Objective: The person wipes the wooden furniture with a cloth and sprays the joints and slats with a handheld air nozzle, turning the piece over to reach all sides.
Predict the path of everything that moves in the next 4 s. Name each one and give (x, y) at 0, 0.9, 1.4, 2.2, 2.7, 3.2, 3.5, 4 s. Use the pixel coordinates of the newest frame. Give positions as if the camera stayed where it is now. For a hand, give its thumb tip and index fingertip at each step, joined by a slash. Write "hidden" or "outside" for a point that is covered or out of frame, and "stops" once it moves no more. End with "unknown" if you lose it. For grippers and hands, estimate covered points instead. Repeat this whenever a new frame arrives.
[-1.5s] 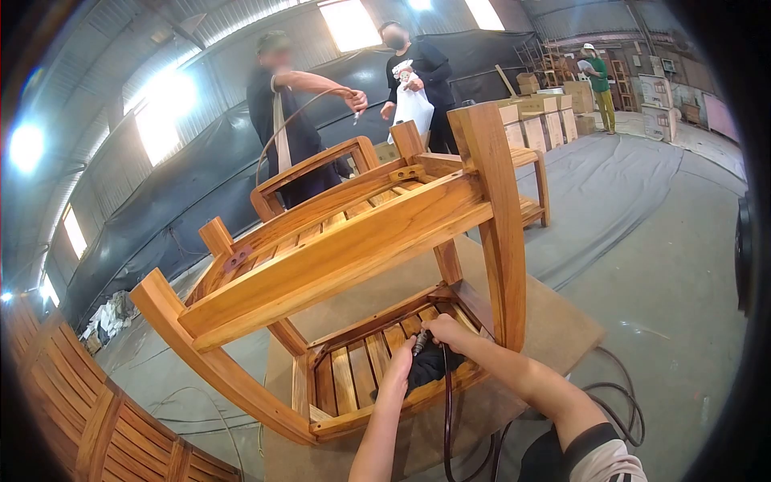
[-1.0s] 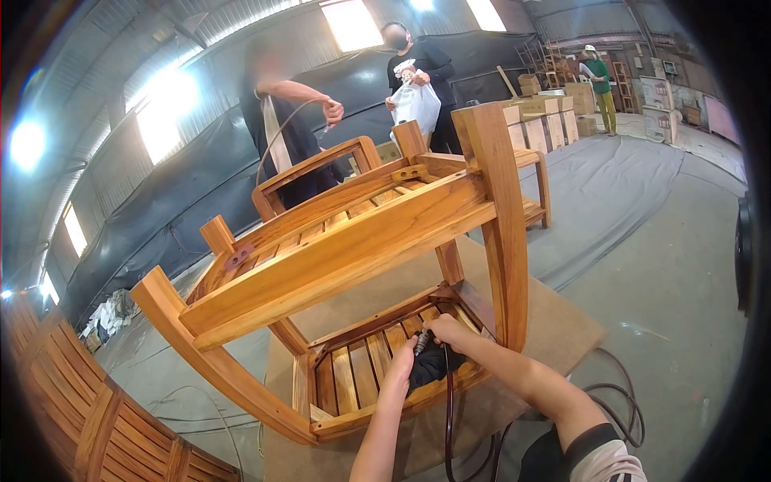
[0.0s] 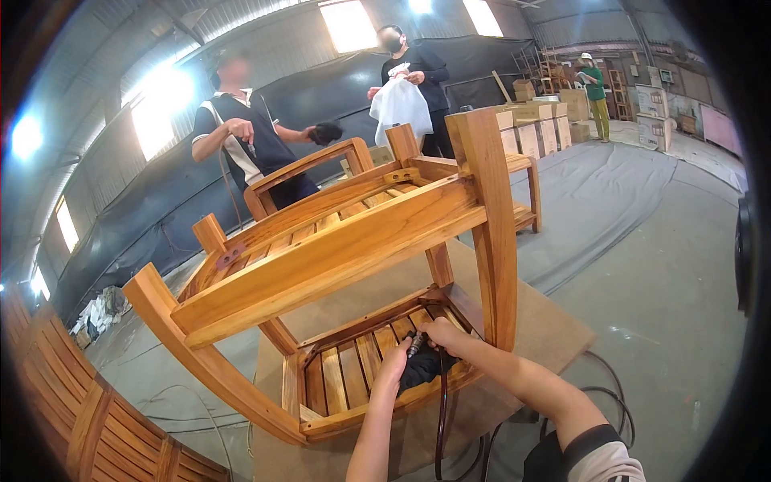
black cloth: (422, 368) (417, 365) (404, 360) (406, 361) (405, 361) (404, 305) (391, 318) (386, 319)
metal air nozzle with red hose: (416, 343) (424, 339) (429, 348) (429, 353) (428, 354) (431, 351) (420, 321) (459, 268)
left hand: (406, 337)/(416, 345) (407, 328)/(398, 336) (393, 325)/(383, 330) (399, 330)/(387, 333) (400, 331)/(387, 333) (396, 275)/(381, 271) (419, 273)/(410, 272) (415, 277)/(408, 272)
right hand: (418, 325)/(422, 337) (429, 320)/(431, 331) (432, 321)/(434, 334) (428, 326)/(431, 337) (425, 328)/(428, 340) (430, 323)/(436, 333) (427, 292)/(431, 296) (467, 259)/(469, 258)

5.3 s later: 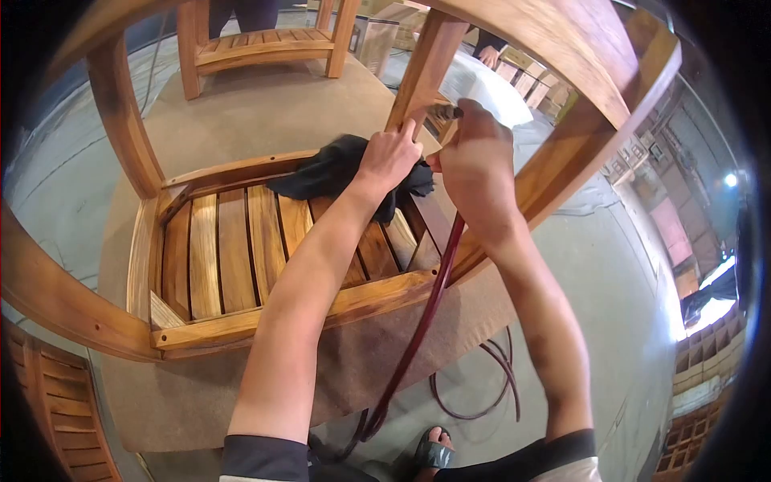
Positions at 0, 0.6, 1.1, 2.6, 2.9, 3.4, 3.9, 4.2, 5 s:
black cloth: (334, 170) (338, 178) (347, 170) (350, 169) (379, 207) (358, 191) (390, 198) (392, 201) (369, 194)
metal air nozzle with red hose: (443, 112) (449, 136) (413, 141) (429, 165) (431, 136) (407, 157) (425, 118) (407, 125) (456, 236)
left hand: (410, 150)/(407, 150) (398, 162)/(394, 160) (321, 144)/(323, 135) (413, 154)/(409, 155) (389, 155)/(384, 155) (329, 148)/(334, 142) (411, 130)/(408, 130) (404, 146)/(400, 148) (356, 161)/(353, 157)
right hand: (456, 136)/(456, 114) (466, 155)/(468, 149) (414, 123)/(415, 123) (453, 189)/(453, 182) (454, 157)/(454, 146) (424, 147)/(424, 149) (441, 117)/(443, 115) (440, 131)/(430, 115) (477, 210)/(475, 199)

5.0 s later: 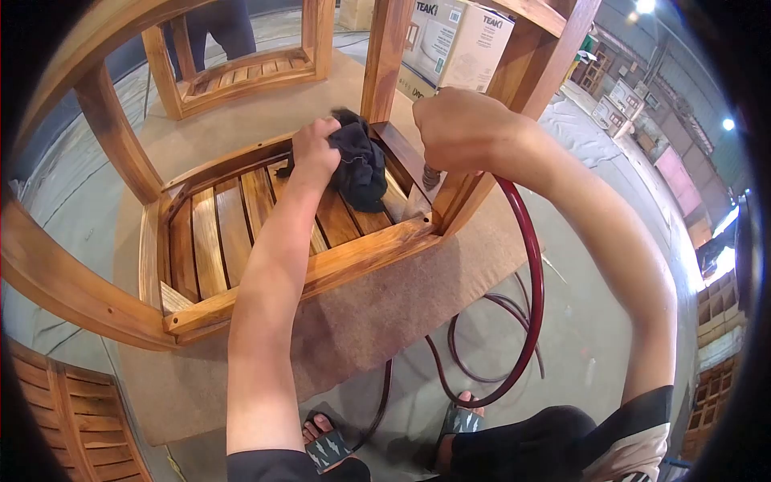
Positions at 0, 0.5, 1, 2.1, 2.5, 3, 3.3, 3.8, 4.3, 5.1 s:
black cloth: (355, 163) (347, 188) (292, 221) (167, 311) (156, 333) (157, 331) (156, 331) (157, 330) (168, 291) (158, 218)
metal air nozzle with red hose: (431, 175) (438, 129) (321, 92) (172, 216) (175, 210) (180, 207) (181, 205) (183, 204) (201, 187) (438, 333)
left hand: (338, 134)/(335, 131) (434, 189)/(426, 186) (398, 210)/(398, 205) (230, 330)/(221, 331) (217, 346)/(205, 349) (217, 341)/(207, 350) (217, 346)/(205, 348) (219, 345)/(204, 347) (127, 281)/(127, 284) (210, 191)/(201, 195)
right hand: (445, 145)/(444, 137) (462, 108)/(470, 96) (358, 80)/(366, 77) (173, 228)/(184, 231) (164, 239)/(177, 212) (169, 234)/(184, 204) (170, 234)/(185, 202) (171, 230)/(188, 202) (207, 196)/(215, 192) (434, 298)/(428, 308)

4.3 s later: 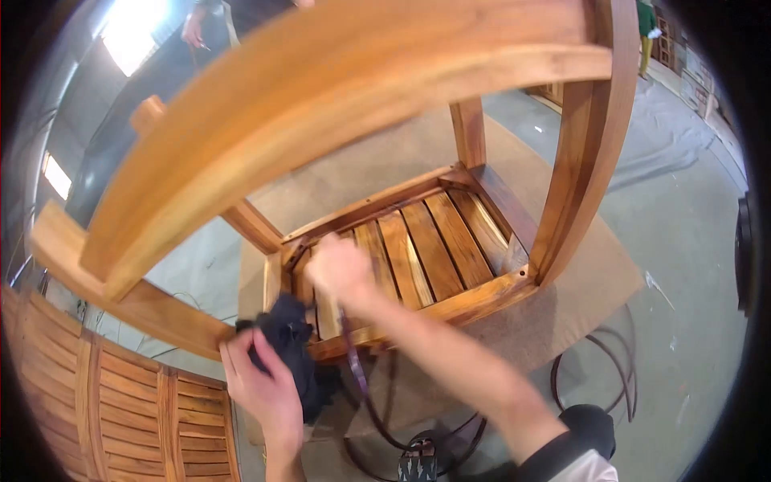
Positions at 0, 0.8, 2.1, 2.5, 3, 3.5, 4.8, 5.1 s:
black cloth: (289, 343) (279, 268) (364, 252) (354, 253) (357, 257) (393, 241) (348, 267) (337, 268)
metal air nozzle with red hose: (316, 249) (508, 388) (513, 379) (511, 366) (536, 389) (531, 375) (500, 343) (502, 345)
left hand: (256, 337)/(255, 337) (326, 245)/(318, 247) (317, 243)/(306, 238) (330, 247)/(318, 248) (326, 240)/(302, 241) (386, 221)/(369, 221) (323, 244)/(316, 244) (323, 251)/(312, 250)
right hand: (321, 258)/(329, 252) (506, 360)/(505, 365) (530, 354)/(522, 347) (527, 341)/(521, 333) (551, 361)/(543, 357) (553, 354)/(542, 348) (529, 323)/(518, 314) (529, 326)/(519, 320)

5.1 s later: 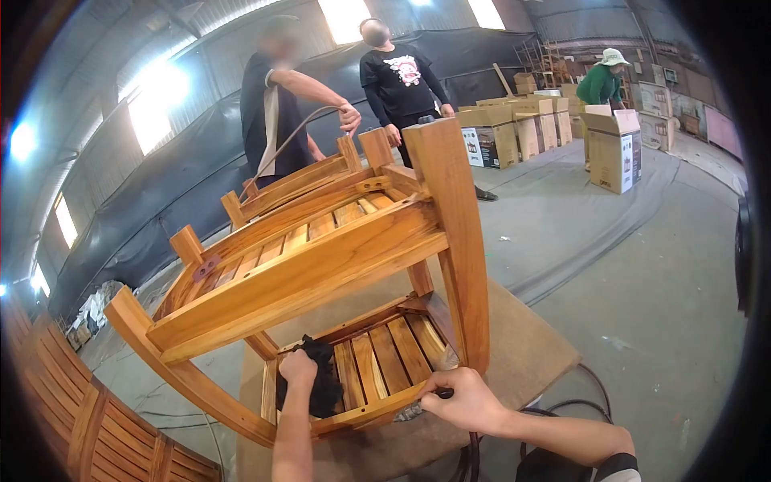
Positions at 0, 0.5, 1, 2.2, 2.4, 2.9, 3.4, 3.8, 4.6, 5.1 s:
black cloth: (320, 374) (315, 378) (312, 380) (305, 381) (308, 390) (357, 368) (356, 363) (357, 351) (375, 329) (331, 400)
metal air nozzle with red hose: (411, 411) (393, 419) (397, 430) (384, 412) (396, 413) (388, 347) (382, 310) (357, 331) (409, 353) (443, 380)
left hand: (310, 360)/(301, 359) (319, 360)/(299, 363) (305, 368)/(291, 367) (298, 381)/(293, 384) (302, 391)/(294, 390) (360, 358)/(349, 355) (351, 345)/(342, 344) (348, 340)/(343, 334) (427, 312)/(416, 315) (333, 415)/(324, 412)
right hand: (427, 398)/(425, 396) (407, 407)/(405, 406) (407, 417)/(407, 414) (402, 409)/(403, 405) (410, 408)/(413, 405) (395, 341)/(401, 342) (376, 307)/(382, 303) (362, 322)/(374, 318) (419, 340)/(428, 334) (450, 374)/(457, 363)

